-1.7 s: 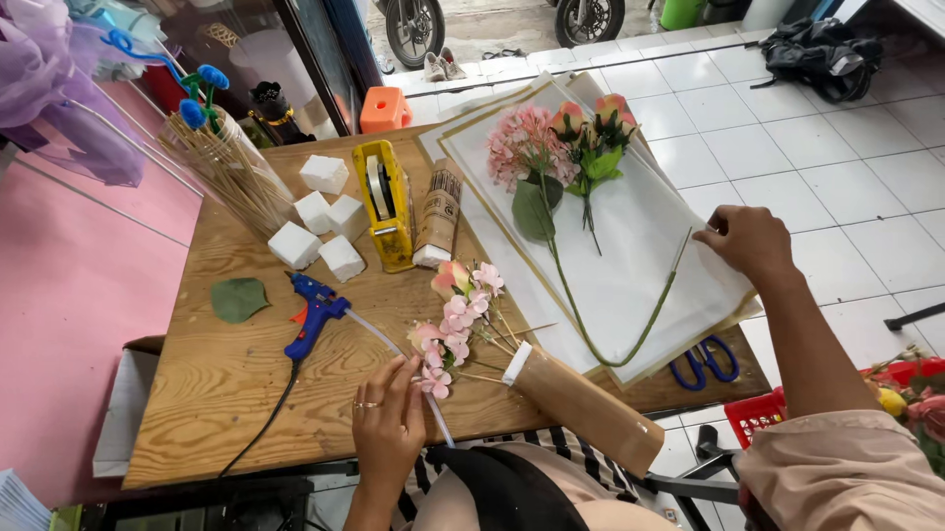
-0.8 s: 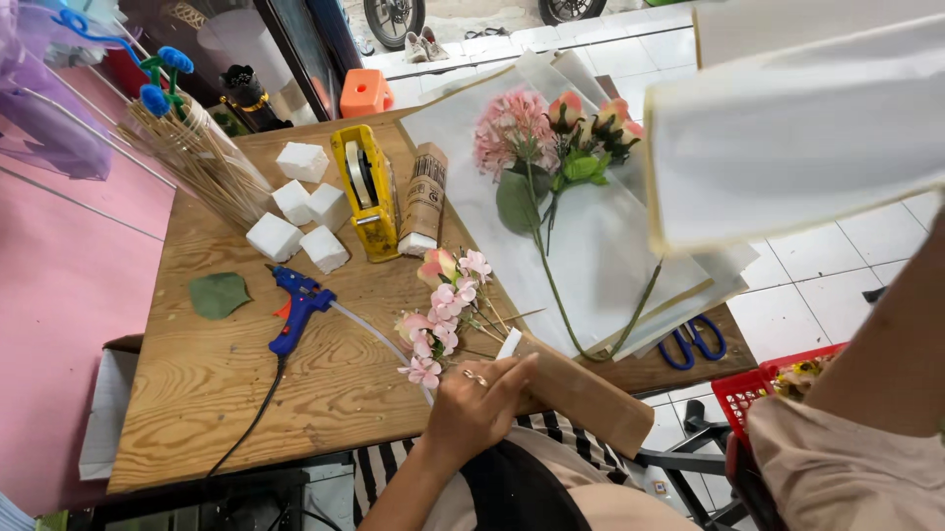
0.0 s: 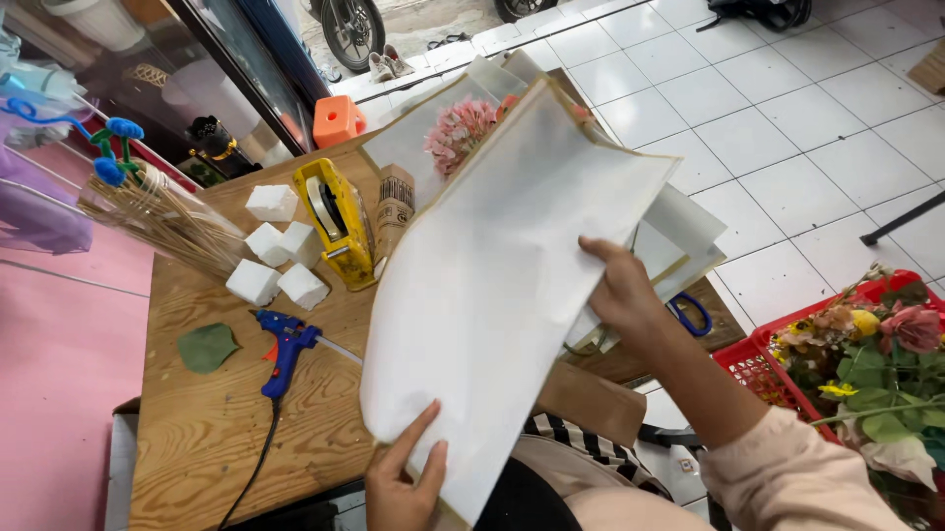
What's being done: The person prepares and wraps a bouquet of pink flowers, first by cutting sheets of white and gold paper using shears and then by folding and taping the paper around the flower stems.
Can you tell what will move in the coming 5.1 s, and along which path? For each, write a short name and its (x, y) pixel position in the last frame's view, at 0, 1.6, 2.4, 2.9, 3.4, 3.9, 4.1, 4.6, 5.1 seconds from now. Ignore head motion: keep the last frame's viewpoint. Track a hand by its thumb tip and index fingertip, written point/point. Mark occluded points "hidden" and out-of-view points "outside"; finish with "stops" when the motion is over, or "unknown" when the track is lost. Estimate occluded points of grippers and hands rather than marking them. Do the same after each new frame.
blue-handled scissors: (685, 313) (685, 313) (685, 313) (654, 329) (741, 383) (611, 411) (589, 409) (565, 402) (582, 352)
bunch of pink hydrangea and roses: (475, 133) hidden (863, 327) (843, 318) stops
white gold-edged wrapping paper: (495, 288) (433, 263) (423, 269) (434, 248) (425, 224) (431, 225) (431, 222) (432, 219) (458, 221)
left hand: (435, 441)/(431, 407) (443, 410)/(429, 377) (446, 408)/(428, 370) (484, 377)/(464, 331) (457, 316)/(446, 291) (468, 303)/(463, 284) (470, 296)/(467, 279) (473, 294)/(471, 279) (526, 323)/(510, 294)

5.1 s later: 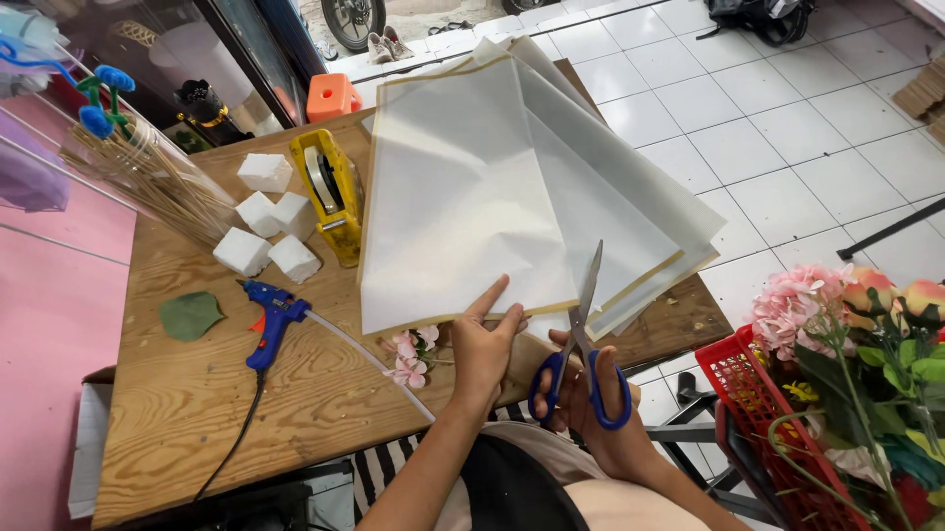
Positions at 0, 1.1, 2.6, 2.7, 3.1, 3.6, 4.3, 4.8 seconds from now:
blue-handled scissors: (579, 336) (571, 303) (589, 216) (589, 216) (589, 216) (589, 216) (594, 219) (620, 281)
white gold-edged wrapping paper: (461, 199) (457, 206) (453, 348) (450, 351) (483, 329) (505, 303) (384, 280) (407, 229)
left hand: (523, 305)/(508, 277) (513, 332)/(494, 296) unknown
right hand: (611, 346)/(547, 339) (590, 280)/(554, 283) (557, 354)/(545, 310) (593, 378)/(555, 344) (617, 361)/(594, 368) (618, 366)/(611, 369) (596, 238)/(606, 221) (619, 308)/(604, 264)

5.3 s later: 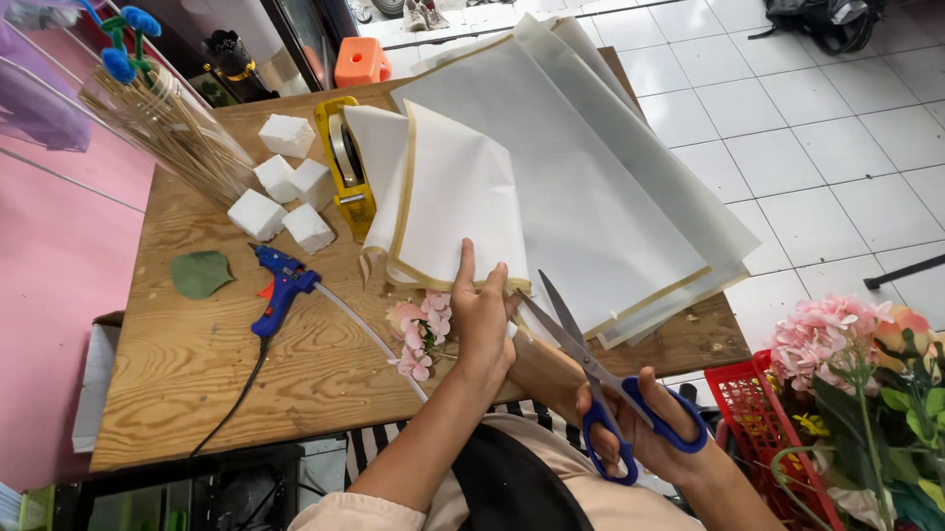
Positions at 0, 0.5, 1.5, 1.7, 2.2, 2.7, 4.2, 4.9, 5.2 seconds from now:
blue-handled scissors: (601, 378) (585, 370) (581, 333) (578, 315) (623, 252) (614, 230) hidden (632, 264) (632, 264)
white gold-edged wrapping paper: (450, 207) (448, 206) (473, 225) (472, 234) (485, 283) (469, 313) (474, 324) (465, 364) (443, 290)
left hand: (502, 267)/(465, 241) (500, 268)/(463, 244) (536, 316)/(501, 276) (533, 332)/(498, 286) (518, 404)/(499, 345) (439, 441)/(447, 372) (382, 351)/(401, 320) (360, 402)/(349, 368) (358, 386)/(360, 372)
right hand: (645, 370)/(576, 410) (621, 369)/(551, 401) (594, 322)/(563, 322) (591, 300)/(564, 301) (636, 243)/(614, 252) (622, 250)/(631, 232) (639, 245)/(633, 220) (564, 338)/(559, 325) (572, 305)/(572, 314)

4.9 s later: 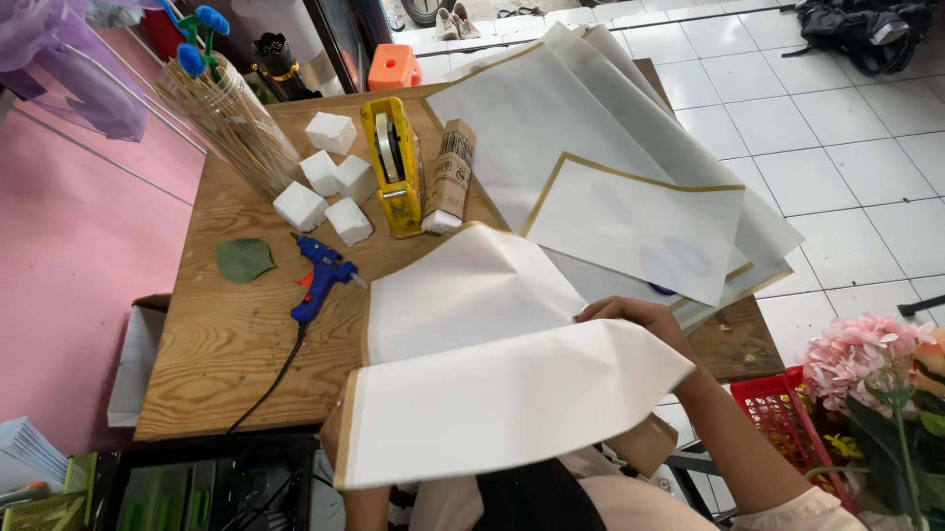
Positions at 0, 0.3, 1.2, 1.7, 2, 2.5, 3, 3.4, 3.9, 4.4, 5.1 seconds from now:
blue-handled scissors: (660, 273) (660, 273) (660, 273) (660, 273) (653, 262) (652, 325) (645, 379) (622, 337) (624, 327) (618, 320) (715, 247)
white gold-edged wrapping paper: (495, 361) (476, 288) (516, 328) (462, 239) (455, 219) (474, 256) (497, 232) (506, 239) (526, 232) (524, 250) (543, 312)
small white gold-edged paper piece: (638, 226) (638, 226) (638, 226) (644, 203) (653, 200) stops
left hand: (393, 391)/(384, 358) (391, 376)/(394, 362) (473, 422)/(476, 375) (463, 356)/(432, 311) (491, 347)/(458, 301) (505, 330)/(483, 296) (545, 283)/(513, 259) (564, 293)/(533, 262) (570, 302)/(538, 267) (572, 315)/(543, 276) (550, 389)/(537, 338)
right hand: (593, 342)/(588, 329) (601, 310)/(601, 320) (653, 269)/(671, 253) (706, 297)/(719, 260) (651, 270)/(668, 244) (684, 372)/(679, 325) (695, 396)/(608, 407) (660, 343)/(596, 318) (650, 335)/(599, 318) (639, 310)/(605, 298) (701, 222)/(701, 226)

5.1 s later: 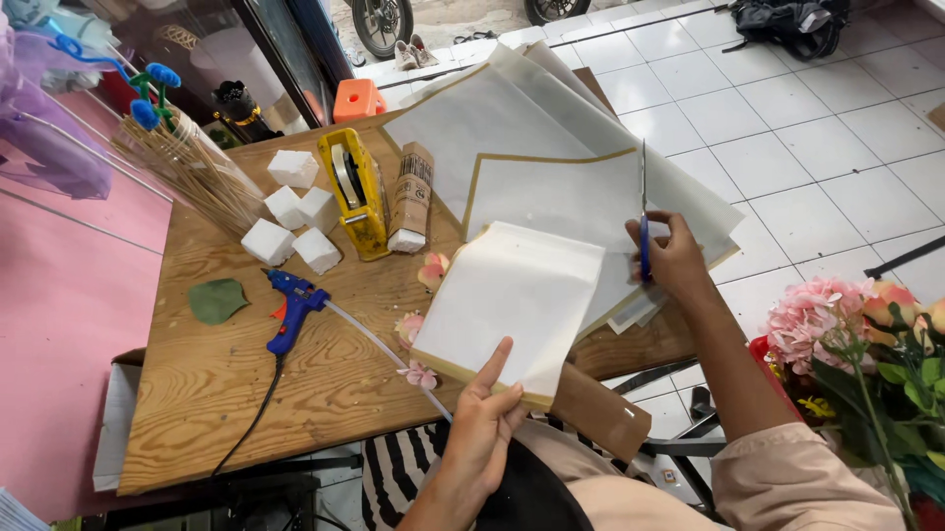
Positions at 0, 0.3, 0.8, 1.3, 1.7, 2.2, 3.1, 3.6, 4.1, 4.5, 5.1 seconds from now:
blue-handled scissors: (644, 229) (621, 203) (625, 248) stops
white gold-edged wrapping paper: (509, 313) (507, 317) (498, 279) (566, 187) (549, 152) (455, 338) (456, 294) (541, 298) (524, 325) (529, 320) (490, 335)
left hand: (524, 385)/(508, 339) (515, 394)/(504, 349) (480, 371)/(459, 329) (481, 363)/(475, 327) (512, 369)/(517, 339) (441, 410)/(481, 329) (450, 322)/(429, 301) (507, 343)/(500, 333) (522, 350)/(511, 340) (505, 347)/(484, 321) (514, 353)/(505, 336)
right hand: (642, 210)/(647, 214) (599, 235)/(600, 215) (559, 234)/(581, 245) (624, 183)/(639, 200) (610, 186)/(604, 150) (527, 392)/(506, 410) (512, 347)/(505, 347) (510, 322)/(523, 306) (504, 345)/(521, 332) (499, 353)/(512, 347) (508, 354)/(517, 360)

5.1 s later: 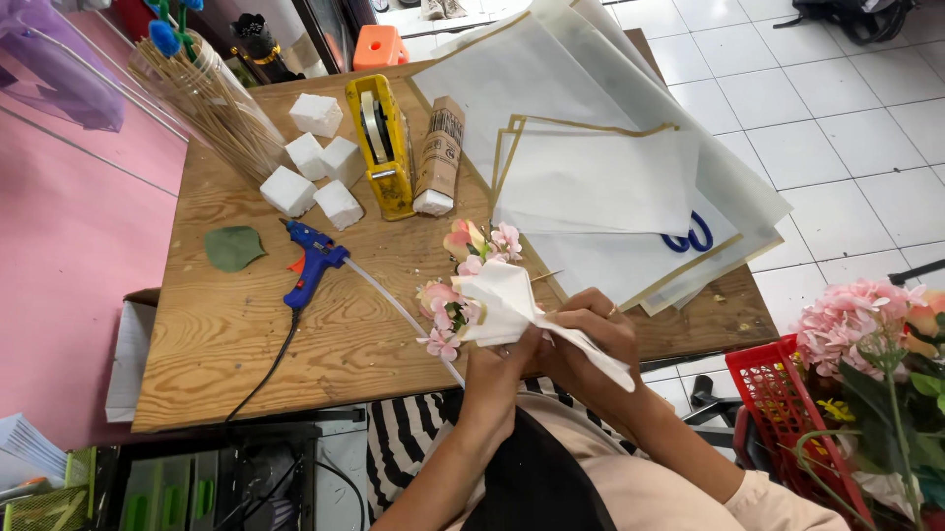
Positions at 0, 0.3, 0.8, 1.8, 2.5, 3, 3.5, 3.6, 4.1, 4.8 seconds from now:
white gold-edged wrapping paper: (520, 310) (523, 317) (520, 309) (531, 322) (526, 321) (511, 318) (514, 316) (509, 320) (511, 321) (491, 308)
left hand: (541, 330)/(532, 312) (541, 334)/(534, 308) (545, 326)/(510, 290) (562, 350)/(527, 314) (564, 350)/(544, 319) (558, 329)/(522, 295) (557, 341)/(519, 304) (559, 340)/(521, 303) (567, 328)/(527, 301) (527, 321)/(513, 294)
right hand: (540, 332)/(550, 338) (555, 337)/(548, 341) (550, 317)/(552, 311) (550, 339)/(563, 352) (556, 344)/(554, 346) (534, 339)/(530, 331) (580, 288)/(575, 278) (545, 317)/(535, 291) (552, 299)/(568, 302) (535, 332)/(533, 323)

